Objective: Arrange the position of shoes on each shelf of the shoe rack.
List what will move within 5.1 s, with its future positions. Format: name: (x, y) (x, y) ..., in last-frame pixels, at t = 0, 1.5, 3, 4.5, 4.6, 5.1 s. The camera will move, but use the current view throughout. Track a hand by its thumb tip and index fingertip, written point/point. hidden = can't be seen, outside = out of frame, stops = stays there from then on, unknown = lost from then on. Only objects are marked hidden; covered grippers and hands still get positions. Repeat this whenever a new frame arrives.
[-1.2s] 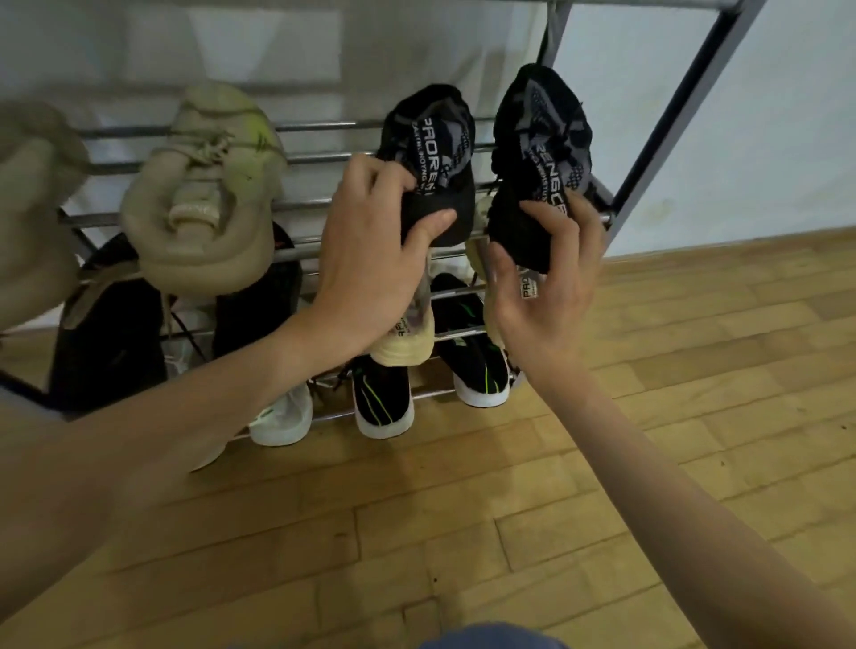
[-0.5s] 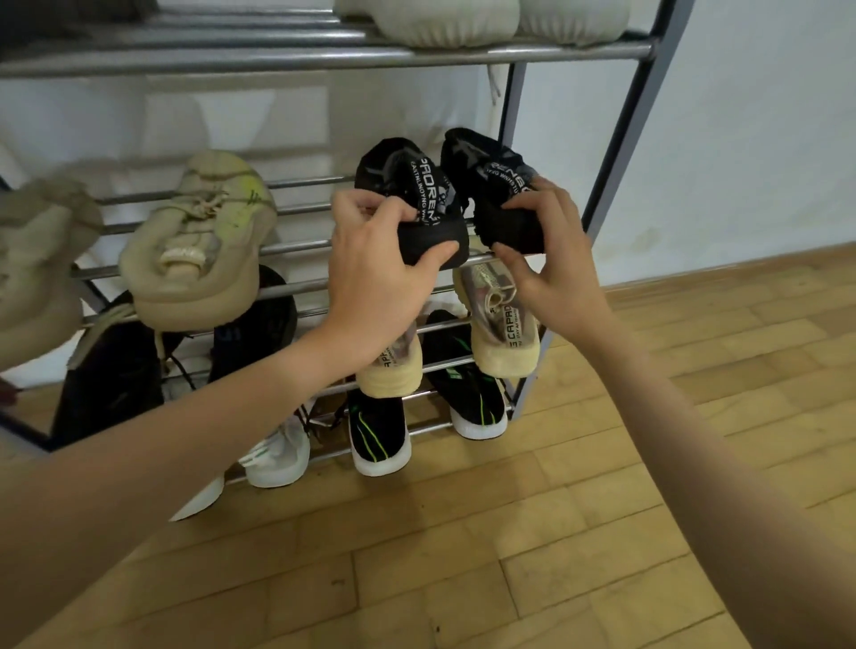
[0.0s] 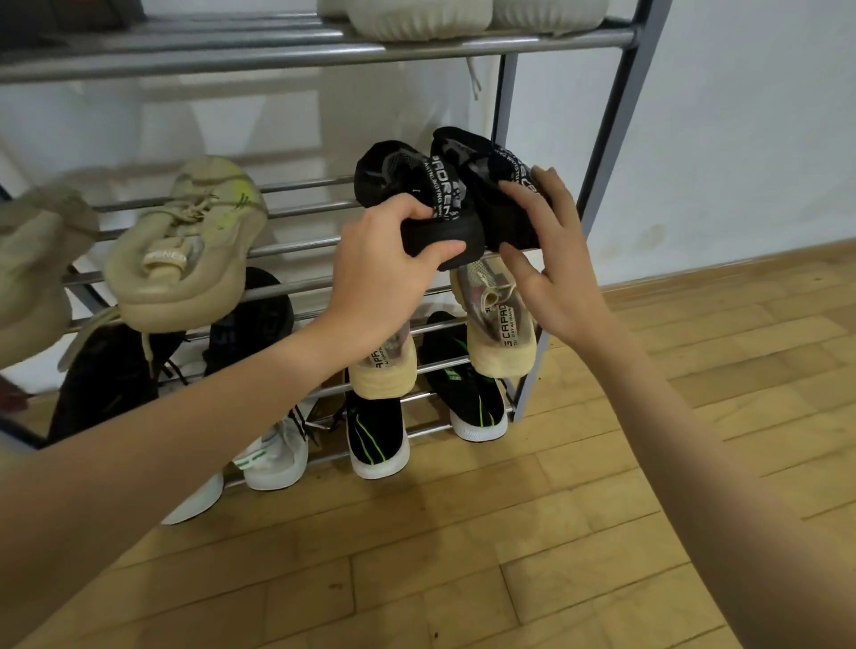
black sneaker with lettered strap: (492, 185) (526, 197) stops
beige knit sneaker: (35, 270) outside outside outside outside hidden
beige knit sneaker with yellow-green patch: (185, 246) (180, 234) (133, 234) stops
cream chunky sneaker: (385, 359) (385, 359) (385, 359) (385, 359) (385, 359) (381, 327)
left hand: (462, 234)/(436, 209) outside (111, 450)/(57, 407) (330, 399)/(320, 333) (373, 398)/(361, 323) (408, 382)/(407, 337)
right hand: (506, 247)/(505, 188) (147, 326)/(158, 259) (208, 433)/(229, 361) (431, 371)/(436, 333) (460, 364)/(489, 321) (478, 353)/(505, 309)

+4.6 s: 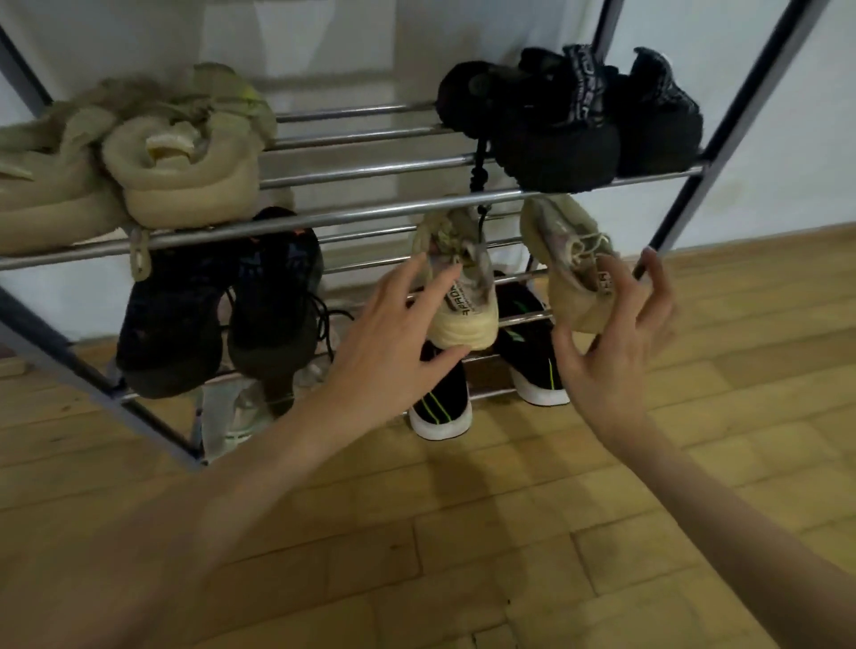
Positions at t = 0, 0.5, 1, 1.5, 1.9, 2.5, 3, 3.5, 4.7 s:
cream chunky sneaker: (457, 278) (463, 271) (493, 258) (493, 248) stops
black sneaker with green stripes: (441, 395) (441, 395) (441, 395) (441, 395) (441, 358) (470, 345) (471, 342) stops
white sneaker with green marks: (308, 381) (308, 381) (308, 381) (308, 381) (308, 381) (308, 381) (308, 381) (308, 381) (295, 393)
left hand: (470, 346)/(457, 261) (500, 332)/(498, 284) (533, 313)/(533, 274) (497, 418)/(505, 389) (458, 428)/(440, 391) (490, 401)/(496, 396) (502, 392)/(495, 397) (420, 441)/(414, 420) (259, 453)/(225, 429)
right hand: (561, 314)/(600, 265) (572, 305)/(605, 257) (582, 311)/(601, 271) (561, 390)/(575, 353) (553, 401)/(550, 374) (566, 393)/(552, 363) (556, 409)/(550, 366) (514, 431)/(505, 403) (292, 448)/(291, 400)

